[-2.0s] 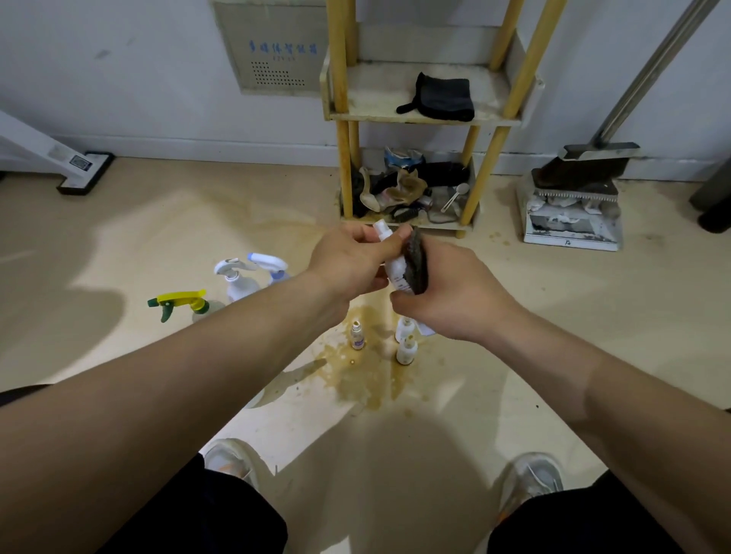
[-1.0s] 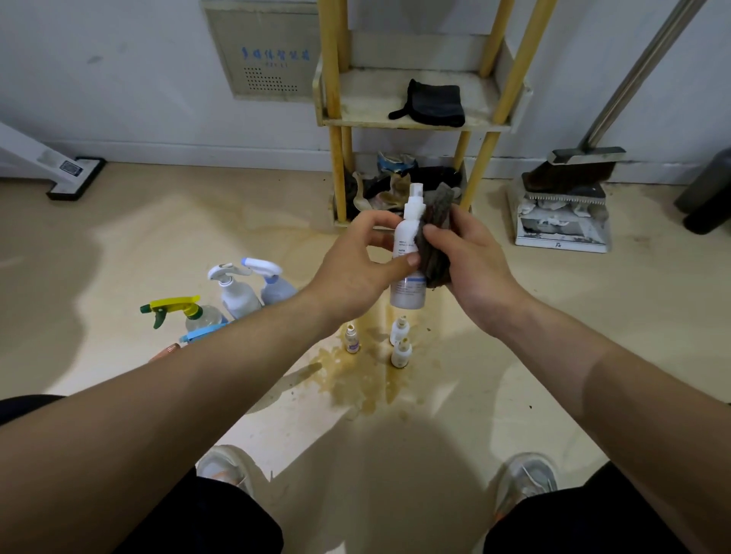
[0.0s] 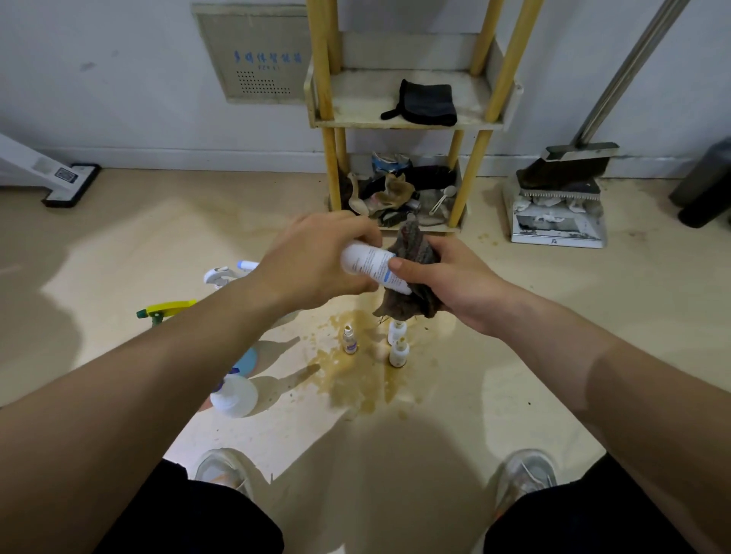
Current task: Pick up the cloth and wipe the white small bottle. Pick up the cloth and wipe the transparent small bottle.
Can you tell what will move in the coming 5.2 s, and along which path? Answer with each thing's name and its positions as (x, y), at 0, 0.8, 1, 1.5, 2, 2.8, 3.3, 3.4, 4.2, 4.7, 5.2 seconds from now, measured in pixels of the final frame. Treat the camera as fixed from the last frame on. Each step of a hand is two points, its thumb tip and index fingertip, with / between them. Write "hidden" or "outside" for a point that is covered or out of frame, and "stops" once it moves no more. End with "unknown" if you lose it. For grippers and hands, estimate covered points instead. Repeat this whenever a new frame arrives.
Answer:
dark gray cloth: (412, 272) (415, 259) (387, 303) (331, 302) (249, 326) (317, 337) (317, 334) (320, 332) (437, 330) (433, 344) (429, 309)
small white spray bottle: (372, 263) (390, 247) (369, 265) (265, 283) (238, 384) (281, 338) (270, 329) stops
small transparent spray bottle with purple label: (349, 339) (349, 339) (349, 339) (349, 339) (349, 339) (349, 339) (349, 339) (349, 339) (349, 339) (349, 338) (360, 318)
left hand: (382, 282)/(380, 244) (391, 252)/(390, 242) (374, 258)/(365, 239) (262, 283)/(247, 273) (257, 399)/(237, 378) (282, 341)/(276, 332) (271, 331)/(260, 328) (274, 336)/(261, 332) (358, 344)/(340, 327) (354, 341)/(349, 333) (372, 327)/(360, 314)
right hand: (391, 260)/(390, 257) (397, 244)/(386, 240) (367, 281)/(358, 285) (320, 312)/(316, 292) (227, 332)/(234, 315) (314, 340)/(319, 339) (312, 337)/(316, 335) (316, 336)/(320, 334) (429, 331)/(431, 324) (430, 347)/(429, 343) (421, 314)/(424, 308)

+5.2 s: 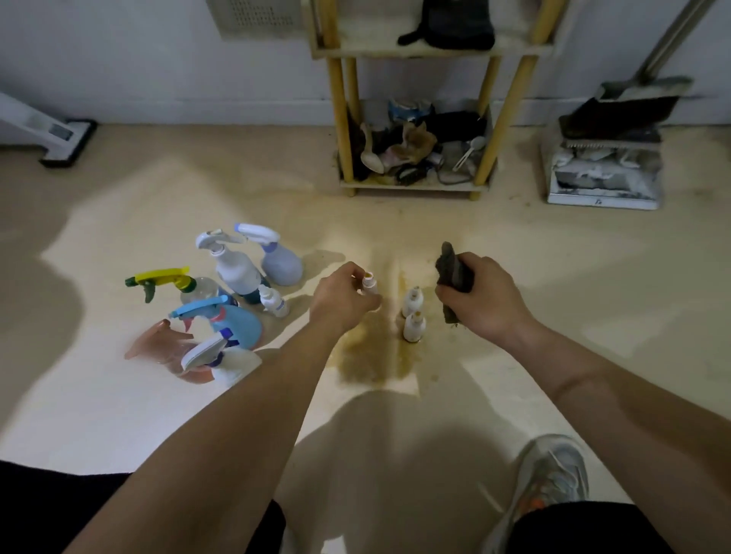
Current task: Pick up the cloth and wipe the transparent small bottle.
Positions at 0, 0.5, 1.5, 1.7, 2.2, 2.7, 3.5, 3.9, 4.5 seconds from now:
dark gray cloth: (451, 280) (455, 204) (425, 184) (439, 174) (427, 188) (432, 192) (429, 197) (415, 221) (410, 240)
small transparent spray bottle with purple label: (370, 289) (397, 254) (401, 203) (409, 196) (398, 208) (402, 212) (402, 225) (383, 210) (381, 228)
left hand: (383, 300)/(369, 285) (411, 268)/(399, 236) (403, 171)/(430, 152) (395, 184)/(425, 148) (379, 183)/(390, 172) (381, 186)/(405, 163) (392, 192)/(389, 171) (377, 179)/(369, 163) (350, 175)/(356, 167)
right hand: (441, 286)/(444, 279) (439, 141)/(419, 150) (438, 143)/(407, 119) (447, 133)/(421, 128) (425, 155)/(395, 152) (431, 159)/(395, 161) (424, 165)/(393, 160) (410, 171)/(381, 185) (395, 194)/(371, 217)

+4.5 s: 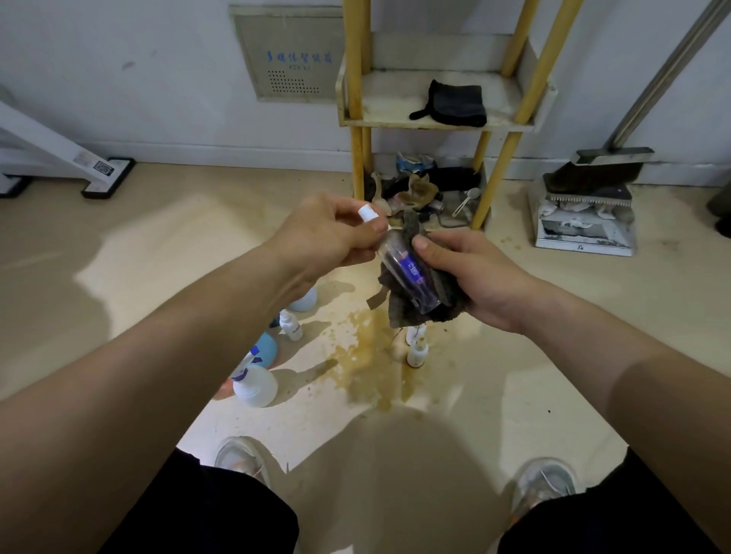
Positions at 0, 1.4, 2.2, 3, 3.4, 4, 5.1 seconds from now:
dark gray cloth: (425, 274) (430, 281) (444, 277) (448, 288) (421, 267) (407, 283) (340, 354)
small transparent spray bottle with purple label: (404, 265) (409, 272) (405, 263) (422, 279) (396, 250) (372, 283) hidden
left hand: (382, 225)/(387, 220) (397, 220)/(385, 238) (390, 225)/(378, 249) (420, 268)/(401, 260) (410, 255)/(396, 248) (386, 259)/(375, 256) (282, 348)/(284, 343)
right hand: (416, 241)/(395, 256) (416, 266)/(399, 260) (428, 258)/(419, 252) (437, 261)/(448, 280) (425, 239)/(401, 254) (391, 255)/(389, 246) (331, 335)/(340, 349)

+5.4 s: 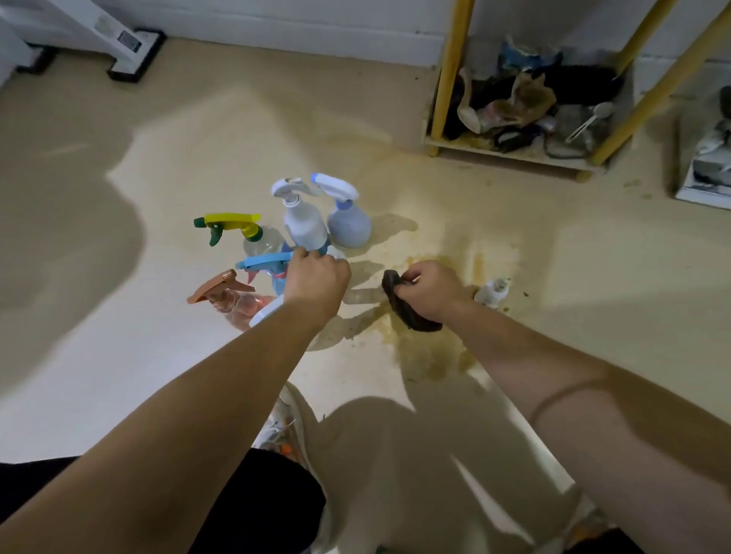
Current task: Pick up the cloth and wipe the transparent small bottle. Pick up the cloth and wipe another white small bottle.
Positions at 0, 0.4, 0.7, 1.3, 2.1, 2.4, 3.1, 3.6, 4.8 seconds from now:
dark gray cloth: (405, 306) (409, 309) (418, 307) (563, 327) (560, 333) (568, 307) outside (651, 245) (596, 219)
small white spray bottle: (502, 328) (502, 328) (502, 328) (502, 328) (508, 320) (535, 330) outside (630, 222) (570, 247)
left hand: (318, 282)/(326, 276) (325, 275)/(322, 266) (327, 276)/(328, 266) (462, 319)/(456, 300) (511, 313)/(503, 308) (540, 313)/(523, 312) (728, 211)/(684, 195) (594, 132)/(578, 129) (533, 131)/(513, 192)
right hand: (398, 283)/(406, 295) (402, 286)/(406, 299) (415, 286)/(420, 293) (563, 300)/(561, 300) (561, 307)/(557, 308) (561, 283)/(559, 275) outside/(719, 172) (661, 188)/(598, 204) (597, 204)/(538, 175)

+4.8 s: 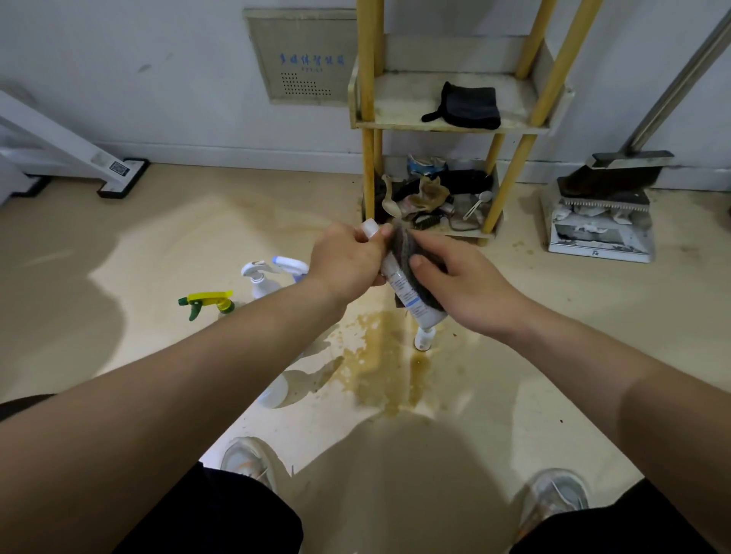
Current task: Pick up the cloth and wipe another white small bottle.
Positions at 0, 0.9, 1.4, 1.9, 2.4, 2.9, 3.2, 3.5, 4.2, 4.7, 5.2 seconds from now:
dark gray cloth: (416, 265) (421, 267) (436, 266) (437, 258) (443, 247) (439, 248) (455, 244) (466, 238) (463, 243) (461, 245) (465, 253)
small white spray bottle: (404, 280) (404, 281) (412, 270) (415, 266) (418, 276) (429, 288) (428, 275) (433, 268) (433, 269) (421, 267) (421, 257)
left hand: (386, 225)/(386, 256) (389, 237)/(385, 253) (395, 236)/(400, 236) (399, 232)/(402, 235) (423, 269)/(433, 217) (437, 285)/(408, 229) (438, 268)/(408, 253) (436, 294)/(436, 279) (437, 282)/(444, 286) (422, 280)/(424, 284) (429, 286)/(424, 244)
right hand: (414, 257)/(384, 246) (414, 269)/(393, 246) (424, 253)/(404, 249) (421, 255)/(407, 236) (430, 231)/(434, 209) (417, 245)/(412, 239) (434, 230)/(425, 229) (446, 224)/(433, 222) (450, 209)/(430, 217) (448, 238)/(444, 212) (451, 242)/(452, 210)

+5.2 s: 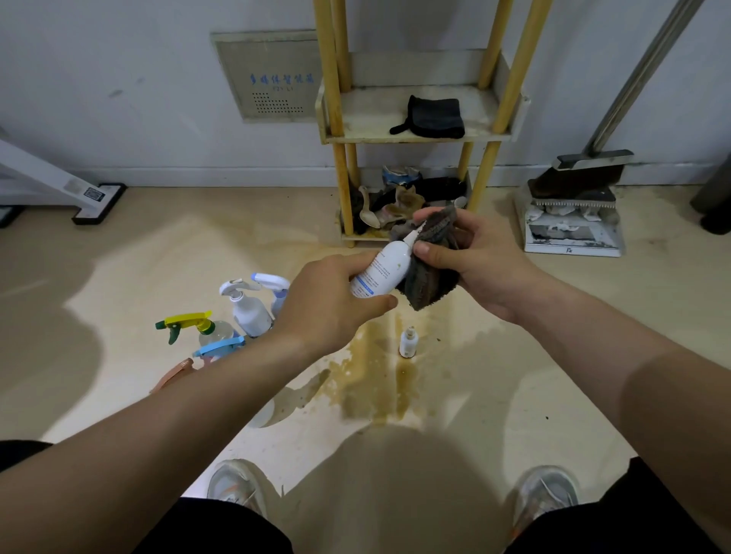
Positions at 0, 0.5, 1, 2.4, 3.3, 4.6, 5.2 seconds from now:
dark gray cloth: (429, 260) (432, 254) (413, 260) (406, 304) (421, 292) (432, 263) (432, 251)
small white spray bottle: (386, 267) (392, 269) (383, 285) (368, 264) (385, 262) (408, 279) (410, 270)
left hand: (397, 295)/(391, 254) (402, 286)/(403, 282) (421, 306)/(391, 283) (374, 274)/(362, 260) (351, 246)/(353, 237) (382, 283)/(377, 266) (382, 274)/(375, 261)
right hand: (415, 251)/(414, 220) (425, 242)/(420, 215) (391, 263)/(412, 249) (401, 270)/(377, 267) (412, 253)/(401, 255) (431, 253)/(426, 239) (434, 239)/(433, 220)

